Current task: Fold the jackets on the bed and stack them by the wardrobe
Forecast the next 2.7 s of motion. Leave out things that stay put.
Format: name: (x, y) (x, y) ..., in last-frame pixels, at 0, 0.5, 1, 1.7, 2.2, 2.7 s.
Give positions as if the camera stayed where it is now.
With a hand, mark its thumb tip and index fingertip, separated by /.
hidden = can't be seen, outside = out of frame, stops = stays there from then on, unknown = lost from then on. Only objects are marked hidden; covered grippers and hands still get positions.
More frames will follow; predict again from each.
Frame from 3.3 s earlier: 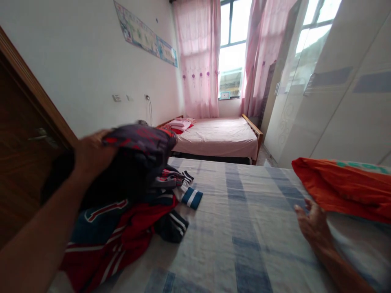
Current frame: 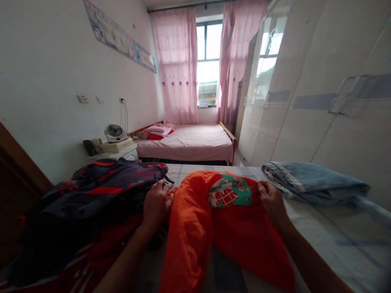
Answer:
orange jacket with green print: (217, 224) (221, 225) (203, 229) (218, 225) (170, 216) (112, 205)
right hand: (260, 184)/(257, 186) (256, 189)/(253, 190) (268, 183)/(265, 184) (264, 197)/(262, 197) (259, 199)/(257, 198) (259, 201)/(255, 200)

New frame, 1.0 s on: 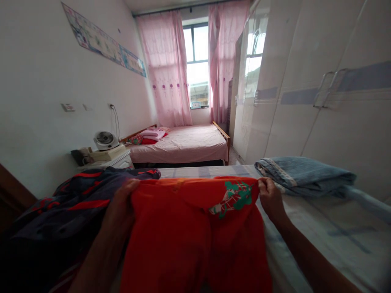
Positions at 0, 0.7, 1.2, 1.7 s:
orange jacket with green print: (199, 232) (212, 227) (166, 224) (93, 220)
right hand: (259, 180)/(257, 181) (258, 194)/(256, 194) (254, 196)/(251, 196) (253, 198)/(250, 198)

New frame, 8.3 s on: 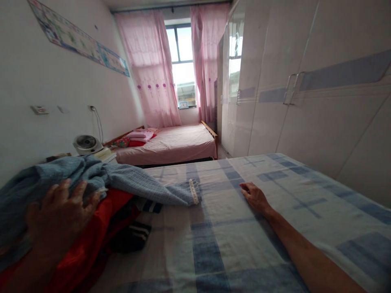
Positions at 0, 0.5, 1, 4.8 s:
light blue tweed jacket: (82, 181) (82, 181) (82, 181) (104, 247)
right hand: (244, 190)/(240, 186) (256, 193)/(254, 187) (281, 191)/(282, 189) (138, 180)/(138, 179)

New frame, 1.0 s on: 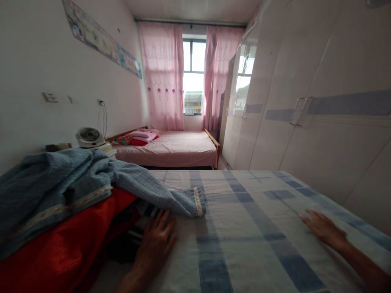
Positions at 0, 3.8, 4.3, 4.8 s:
light blue tweed jacket: (79, 183) (99, 252) (176, 224) (236, 201)
right hand: (289, 212)/(289, 210) (146, 182)/(145, 181) unknown

